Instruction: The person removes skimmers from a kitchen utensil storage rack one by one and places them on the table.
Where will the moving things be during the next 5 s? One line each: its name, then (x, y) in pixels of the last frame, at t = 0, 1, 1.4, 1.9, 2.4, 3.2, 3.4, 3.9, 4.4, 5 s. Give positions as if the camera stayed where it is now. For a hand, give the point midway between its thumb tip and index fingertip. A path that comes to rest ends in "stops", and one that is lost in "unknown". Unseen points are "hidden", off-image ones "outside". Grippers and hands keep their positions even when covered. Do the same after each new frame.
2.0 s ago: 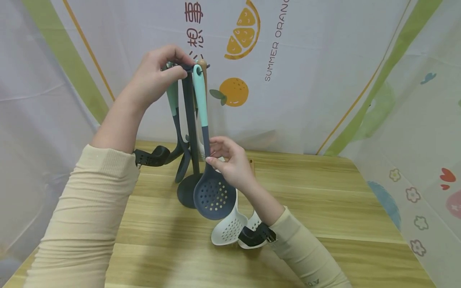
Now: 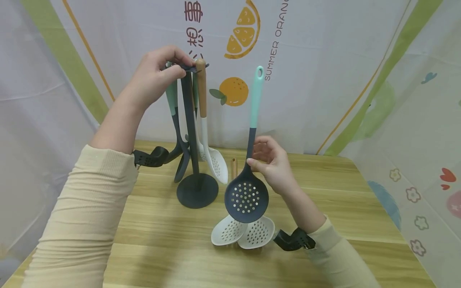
dark skimmer with mint handle: (250, 158) (280, 176) (288, 182) (296, 187) (297, 190) (294, 197) (294, 198) (290, 200) (288, 203) (284, 204)
left hand: (183, 67) (184, 66) (184, 67) (182, 67) (184, 65) (176, 63) stops
right hand: (246, 152) (277, 167) (285, 173) (292, 177) (293, 181) (291, 189) (291, 190) (286, 192) (283, 195) (281, 197)

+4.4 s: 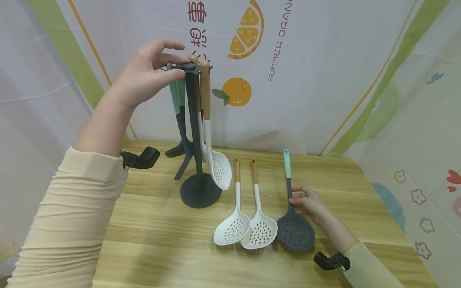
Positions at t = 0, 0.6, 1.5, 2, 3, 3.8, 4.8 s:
dark skimmer with mint handle: (291, 203) (287, 205) (284, 207) stops
right hand: (287, 195) (284, 198) (280, 201) (279, 202) (281, 205) (285, 204) (282, 176)

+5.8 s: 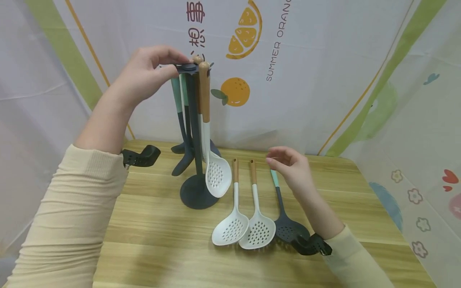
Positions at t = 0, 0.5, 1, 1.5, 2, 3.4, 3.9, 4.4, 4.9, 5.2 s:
white skimmer with wooden handle: (207, 142) (207, 142) (207, 142) (207, 142) (206, 145) (210, 150) (219, 152) (228, 155) (240, 162) (247, 167)
left hand: (179, 65) (180, 66) (179, 66) (179, 67) (178, 68) (179, 67) (179, 68) (187, 71) (190, 73) (190, 73)
right hand: (264, 156) (249, 148) (228, 142) (216, 138) (205, 136) (207, 143) (215, 145) (225, 147) (237, 150) (244, 153)

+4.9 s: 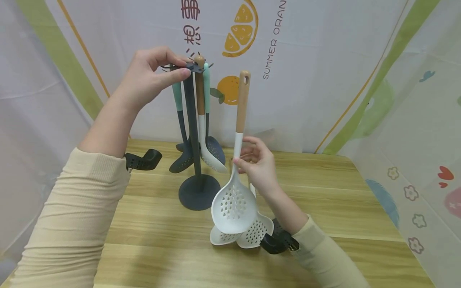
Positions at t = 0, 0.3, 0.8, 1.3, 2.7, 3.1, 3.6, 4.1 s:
white skimmer with wooden handle: (236, 162) (243, 167) (256, 175) (272, 180) (315, 192) (322, 195) (327, 197) (328, 202)
right hand: (234, 150) (241, 153) (253, 158) (268, 164) (311, 175) (319, 178) (324, 182) (322, 187)

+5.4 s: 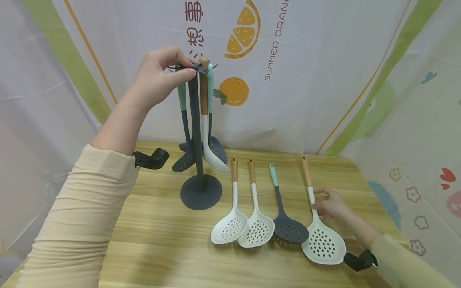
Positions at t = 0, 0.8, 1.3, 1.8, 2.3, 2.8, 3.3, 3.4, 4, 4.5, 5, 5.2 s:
right hand: (309, 201) (306, 200) (304, 203) (303, 202) (304, 203) (305, 203) (309, 188) (310, 185) (310, 168) (300, 160) (287, 150) (282, 146)

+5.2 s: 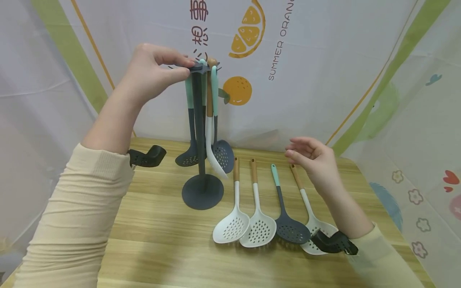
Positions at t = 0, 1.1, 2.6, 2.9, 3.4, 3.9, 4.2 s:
dark skimmer with mint handle: (215, 129) (215, 129) (218, 135) (217, 137) (221, 138) (225, 138) (233, 135)
right hand: (285, 147) (246, 136) (214, 135) (212, 136) (215, 139) (220, 139) (226, 138)

